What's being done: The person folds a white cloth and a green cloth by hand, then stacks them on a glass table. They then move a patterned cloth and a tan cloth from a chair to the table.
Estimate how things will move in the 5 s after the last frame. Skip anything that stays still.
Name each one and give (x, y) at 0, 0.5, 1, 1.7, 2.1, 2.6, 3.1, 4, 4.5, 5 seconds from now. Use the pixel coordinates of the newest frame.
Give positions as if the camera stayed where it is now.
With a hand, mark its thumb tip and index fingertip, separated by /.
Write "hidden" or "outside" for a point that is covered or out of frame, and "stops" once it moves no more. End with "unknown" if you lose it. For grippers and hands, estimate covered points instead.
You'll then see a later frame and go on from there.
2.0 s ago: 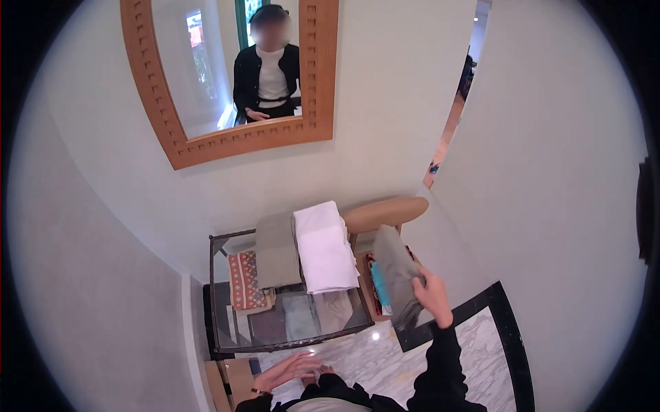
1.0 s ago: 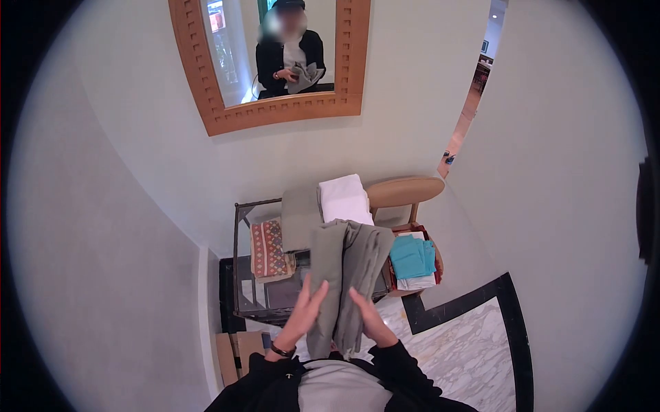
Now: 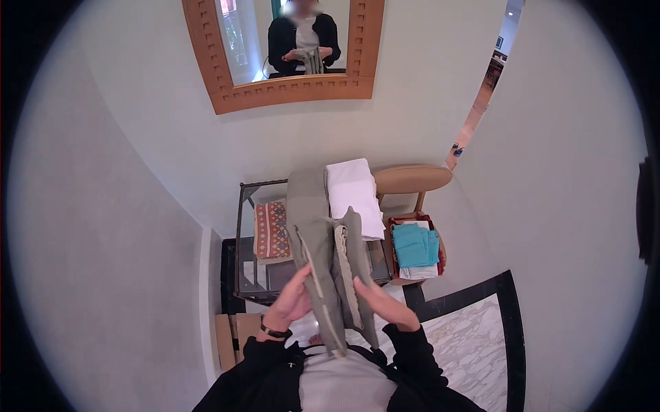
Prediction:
olive green cloth with lace trim: (332, 273) (320, 267) (320, 268) (321, 267) (318, 267) (321, 262) (321, 264) (364, 261) (390, 266) (373, 282)
left hand: (307, 263)/(330, 260) (222, 249)/(233, 249) (248, 275)/(243, 266) (251, 285)/(239, 279) (250, 277)/(241, 269) (295, 264)/(300, 253) (300, 272)/(296, 263) (239, 275)/(240, 263) (223, 258)/(225, 246) (187, 255)/(189, 252)
right hand: (356, 281)/(354, 267) (417, 243)/(407, 243) (396, 262)/(401, 253) (339, 273)/(345, 262) (366, 262)/(369, 242) (326, 284)/(326, 254) (340, 274)/(327, 263) (484, 222)/(477, 214) (606, 222)/(603, 209) (632, 230)/(631, 222)

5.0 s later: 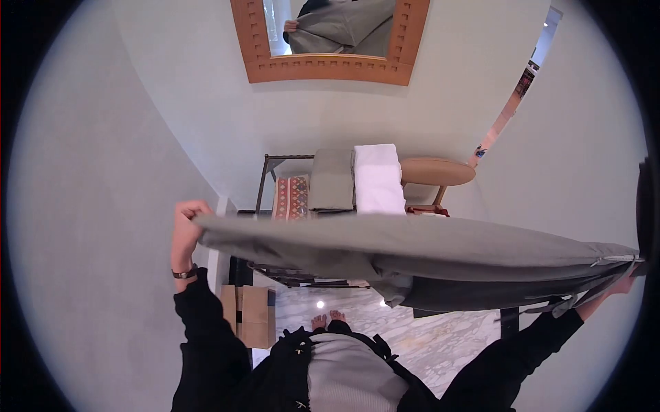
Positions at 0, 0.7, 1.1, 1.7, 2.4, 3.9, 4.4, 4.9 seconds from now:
olive green cloth with lace trim: (412, 260) (361, 252) (282, 249) (309, 249) (337, 264) (359, 262) (360, 262) (403, 252)
left hand: (209, 218)/(212, 215) (114, 210)/(116, 198) (48, 216)/(44, 206) (60, 238)/(57, 230) (73, 245)/(75, 236) (373, 183)/(378, 182) (381, 222)/(365, 212) (277, 323)/(268, 299)

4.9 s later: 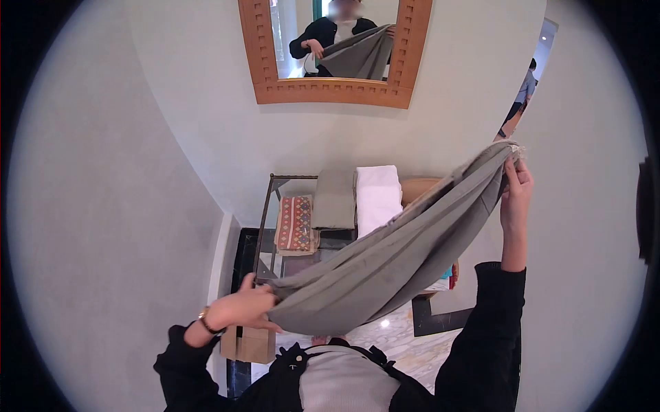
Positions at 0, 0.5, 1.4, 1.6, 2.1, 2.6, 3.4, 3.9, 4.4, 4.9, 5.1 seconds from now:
olive green cloth with lace trim: (397, 263) (289, 204) (118, 271) (110, 282) (84, 358) (134, 347) (145, 326) (156, 365) (150, 380) (133, 312) (118, 310)
left hand: (279, 330)/(271, 308) (88, 244)/(73, 239) unknown
right hand: (508, 157)/(498, 153) (471, 67)/(462, 61) outside (197, 6)/(206, 8) (126, 55)/(132, 64) (100, 104)/(115, 107) (64, 168)/(81, 171) (86, 274)/(91, 280) (70, 288)/(76, 292) (81, 144)/(87, 165) (90, 108)/(92, 126)

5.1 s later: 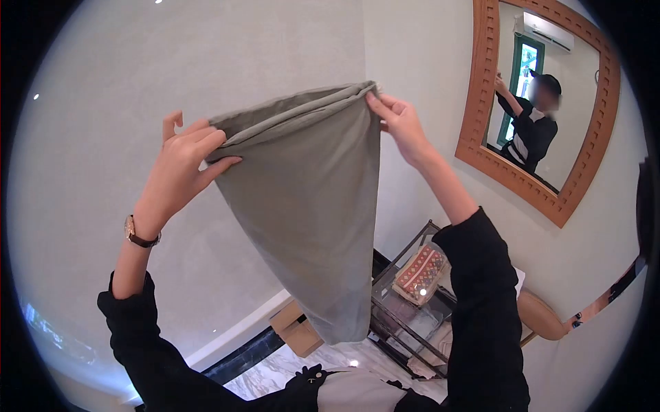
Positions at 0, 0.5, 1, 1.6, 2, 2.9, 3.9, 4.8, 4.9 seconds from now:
olive green cloth with lace trim: (309, 201) (292, 182) (304, 195) (374, 142) (506, 254) (507, 315) (425, 258) (442, 288) (443, 287)
left hand: (228, 167)/(214, 151) (202, 128)/(192, 125) (242, 119)/(231, 113) (362, 33)/(347, 13) (614, 201)/(599, 192) (622, 294)/(612, 294) (389, 244)/(384, 248) (385, 262)/(375, 263) (384, 260)/(375, 262)
right hand: (369, 94)/(358, 101) (354, 91)/(347, 98) (343, 96)/(342, 103) (461, 48)/(449, 49) (610, 176)/(600, 166) unknown

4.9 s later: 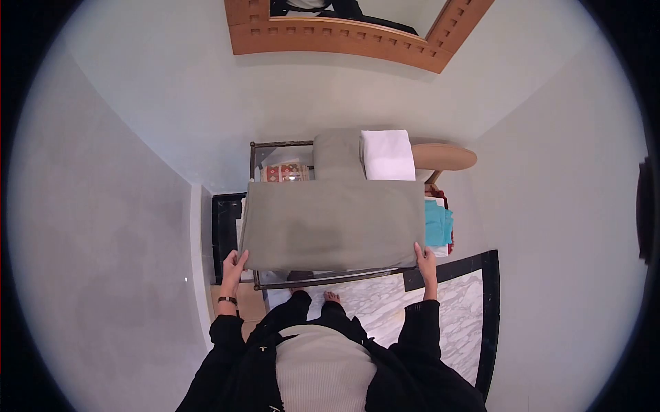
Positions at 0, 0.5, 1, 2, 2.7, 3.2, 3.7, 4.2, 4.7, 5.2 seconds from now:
olive green cloth with lace trim: (334, 225) (334, 225) (338, 228) (364, 264) (358, 258) (449, 281) (449, 323) (417, 299) (365, 260) (329, 261)
left hand: (248, 251)/(242, 261) (248, 253)/(242, 251) (233, 260)/(240, 240) (225, 234)/(228, 227) (258, 238)/(249, 227) (428, 285)/(423, 252) (455, 284)/(451, 268) (342, 299)/(331, 280) (287, 248)/(275, 242) (305, 306)/(307, 300)
right hand: (416, 244)/(419, 255) (415, 252)/(416, 248) (439, 243)/(431, 239) (471, 204)/(464, 209) (441, 202)/(436, 202) (494, 211)/(486, 210) (459, 307)/(464, 269) (456, 292)/(448, 267) (408, 242)/(401, 223) (373, 285)/(366, 281)

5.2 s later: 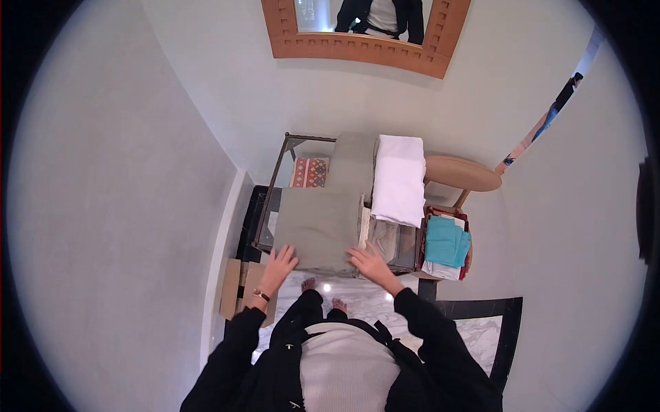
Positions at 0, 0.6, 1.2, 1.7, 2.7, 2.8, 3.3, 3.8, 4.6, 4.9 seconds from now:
olive green cloth with lace trim: (320, 229) (318, 231) (315, 230) (328, 224) (331, 236) (328, 226) (343, 146) (355, 166) (357, 159) (357, 159)
left hand: (289, 267)/(292, 260) (283, 250)/(272, 248) (285, 238)/(278, 226) (322, 252)/(328, 218) (323, 230)/(327, 232) (319, 220)/(324, 220) (310, 167)/(315, 161) (263, 215)/(270, 215) (338, 235)/(341, 234) (377, 197)/(372, 200)
right hand: (357, 263)/(350, 257) (306, 218)/(316, 198) (302, 217)/(317, 202) (353, 209)/(340, 203) (351, 222)/(350, 235) (346, 216)/(344, 223) (355, 145)/(358, 146) (362, 163)/(371, 166) (403, 180)/(424, 183) (404, 180)/(422, 184)

